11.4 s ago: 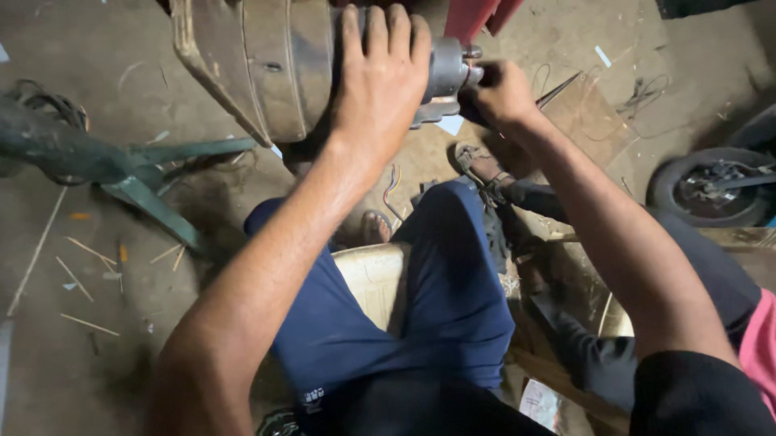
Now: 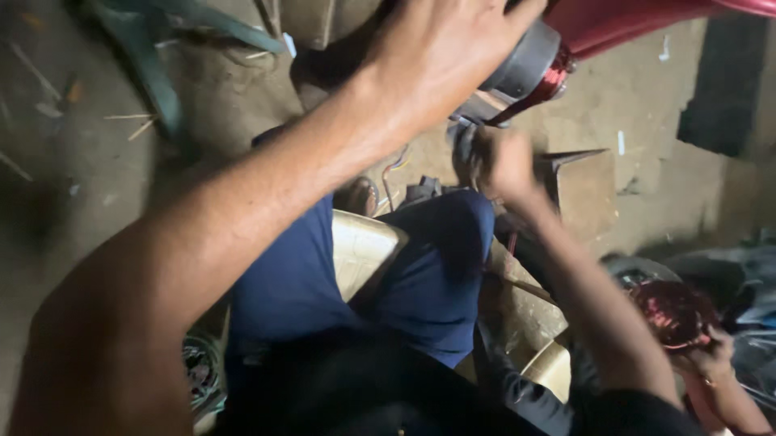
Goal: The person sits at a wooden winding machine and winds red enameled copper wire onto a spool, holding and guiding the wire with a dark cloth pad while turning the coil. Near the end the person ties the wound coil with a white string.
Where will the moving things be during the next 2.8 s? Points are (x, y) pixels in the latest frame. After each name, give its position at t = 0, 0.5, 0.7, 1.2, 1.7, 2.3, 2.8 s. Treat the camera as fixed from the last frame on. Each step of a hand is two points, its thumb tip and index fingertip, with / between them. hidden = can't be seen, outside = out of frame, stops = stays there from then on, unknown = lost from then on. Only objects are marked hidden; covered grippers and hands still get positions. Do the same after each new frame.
dark cloth pad: (464, 148) (585, 12) (432, 188) (686, 1) (571, 8) outside (702, 50)
red enameled copper wire coil: (554, 75) (553, 81) (547, 54) (558, 90) (553, 87) (549, 96) (563, 75)
left hand: (486, 47)/(510, 12) (485, 52)/(530, 0) (475, 15)/outside (505, 57)/(543, 8) (492, 47)/outside (473, 60)/outside (496, 24)/outside
right hand: (487, 148)/(483, 134) (585, 63)/(592, 19) (455, 188)/(452, 173) outside outside outside (695, 126)/(704, 76)

